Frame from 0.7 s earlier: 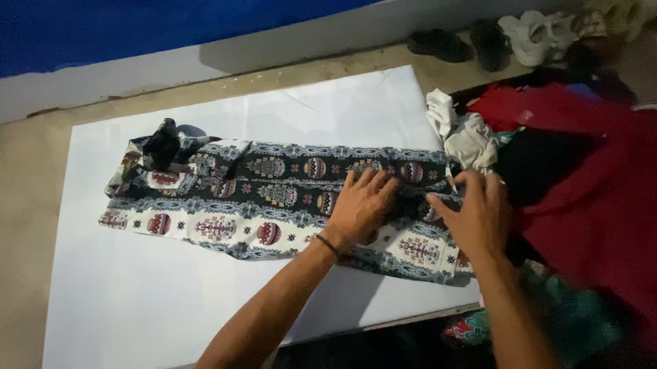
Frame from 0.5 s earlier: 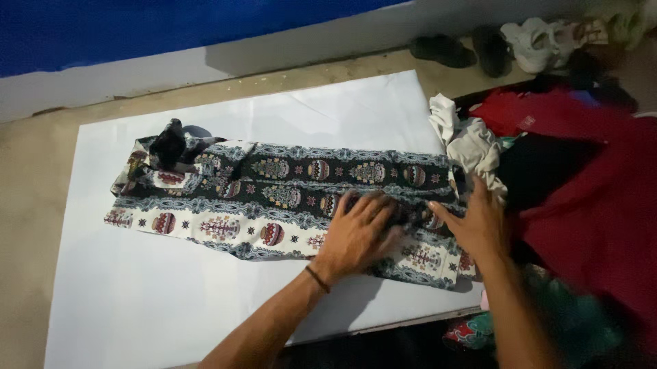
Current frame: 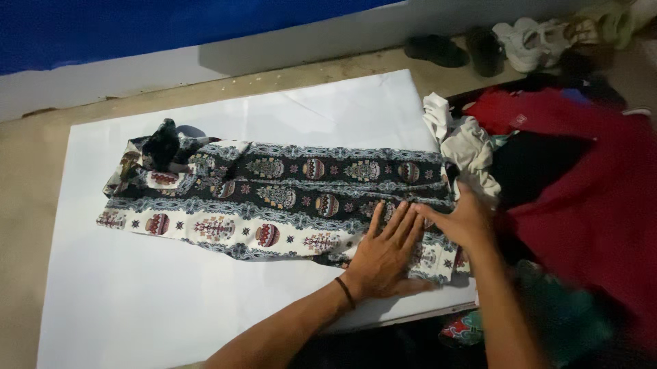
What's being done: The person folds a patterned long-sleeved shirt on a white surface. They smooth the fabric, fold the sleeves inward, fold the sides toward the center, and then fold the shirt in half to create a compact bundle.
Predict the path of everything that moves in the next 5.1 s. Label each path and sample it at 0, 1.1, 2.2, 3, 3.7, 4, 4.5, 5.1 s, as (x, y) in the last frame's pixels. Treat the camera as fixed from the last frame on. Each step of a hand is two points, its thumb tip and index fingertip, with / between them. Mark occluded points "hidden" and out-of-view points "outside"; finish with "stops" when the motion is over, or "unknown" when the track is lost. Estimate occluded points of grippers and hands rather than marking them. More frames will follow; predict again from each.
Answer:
black and white patterned shirt: (289, 208) (241, 208) (243, 207) (265, 220) (231, 216) (237, 219) (235, 220) (219, 218)
left hand: (435, 288)/(419, 213) (272, 237)/(277, 210) (276, 197)/(256, 166) (308, 218)/(297, 179) (193, 209)/(218, 209) (189, 216)/(217, 206) (202, 240)/(211, 210) (186, 264)/(169, 207)
right hand: (421, 210)/(445, 188) (283, 170)/(306, 141) (321, 211)/(353, 191) (319, 195)/(339, 156) (249, 191)/(240, 181) (267, 230)/(261, 221) (241, 289)/(230, 261) (254, 296)/(258, 262)

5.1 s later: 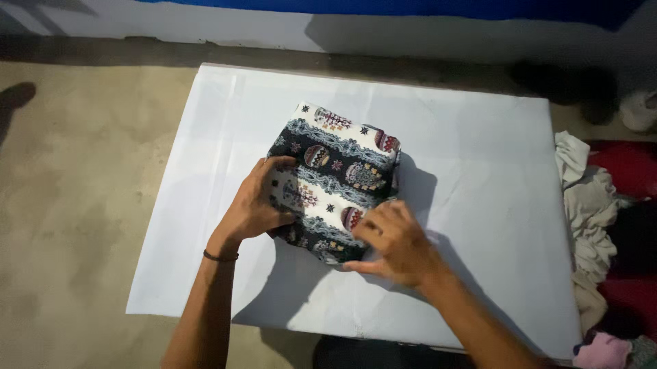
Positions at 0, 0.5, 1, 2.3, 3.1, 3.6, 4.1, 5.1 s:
black and white patterned shirt: (333, 186) (326, 184) (343, 200) (342, 202) (345, 203) (354, 215) (382, 190) (372, 247)
left hand: (296, 221)/(294, 164) (288, 206)/(285, 164) (322, 219)/(319, 183) (366, 236)/(334, 165) (334, 189)/(299, 153) (334, 215)/(305, 182) (302, 190)/(352, 188) (349, 246)/(309, 201)
right hand: (348, 268)/(357, 237) (333, 229)/(339, 229) (330, 191)/(327, 161) (387, 145)/(391, 128) (363, 189)/(404, 155) (373, 209)/(378, 201) (387, 208)/(398, 170) (403, 231)/(435, 204)

